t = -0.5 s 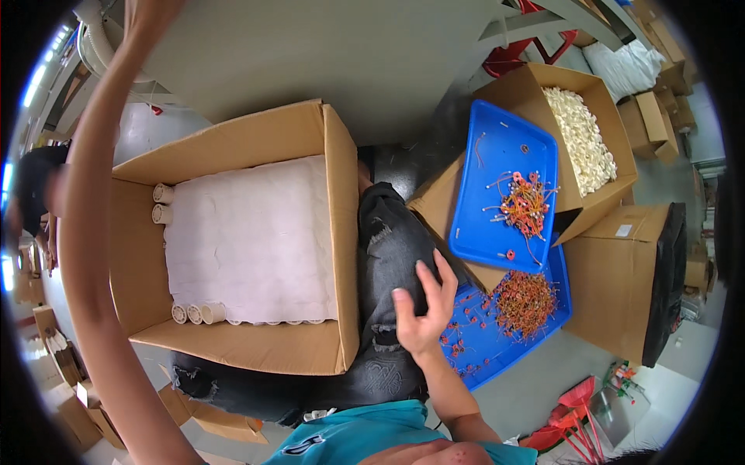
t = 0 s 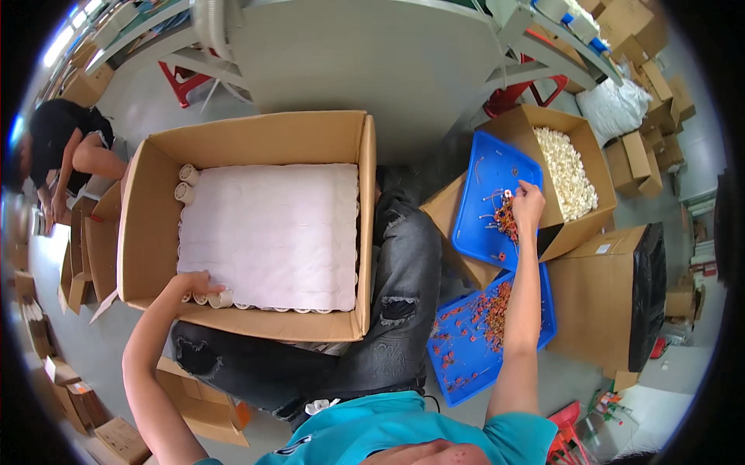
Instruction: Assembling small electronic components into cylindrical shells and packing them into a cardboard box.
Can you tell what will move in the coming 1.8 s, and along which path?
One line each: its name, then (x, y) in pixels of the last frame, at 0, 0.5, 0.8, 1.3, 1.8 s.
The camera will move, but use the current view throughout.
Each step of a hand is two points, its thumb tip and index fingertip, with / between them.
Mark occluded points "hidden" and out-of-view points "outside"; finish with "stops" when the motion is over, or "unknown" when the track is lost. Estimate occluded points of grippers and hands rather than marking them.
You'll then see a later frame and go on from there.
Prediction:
white cylindrical shell: (200, 298) (204, 284) (183, 238) (221, 304) (245, 323)
small wired electronic component: hidden (535, 184) (555, 192) (335, 283) (325, 277)
left hand: (225, 290)/(205, 278) (231, 272)/(213, 267) (199, 223)/(216, 199) (283, 300)/(279, 264) (304, 333)/(293, 292)
right hand: (518, 186)/(521, 181) (528, 181)/(532, 174) (554, 196)/(554, 185) (337, 290)/(331, 275) (330, 277)/(326, 266)

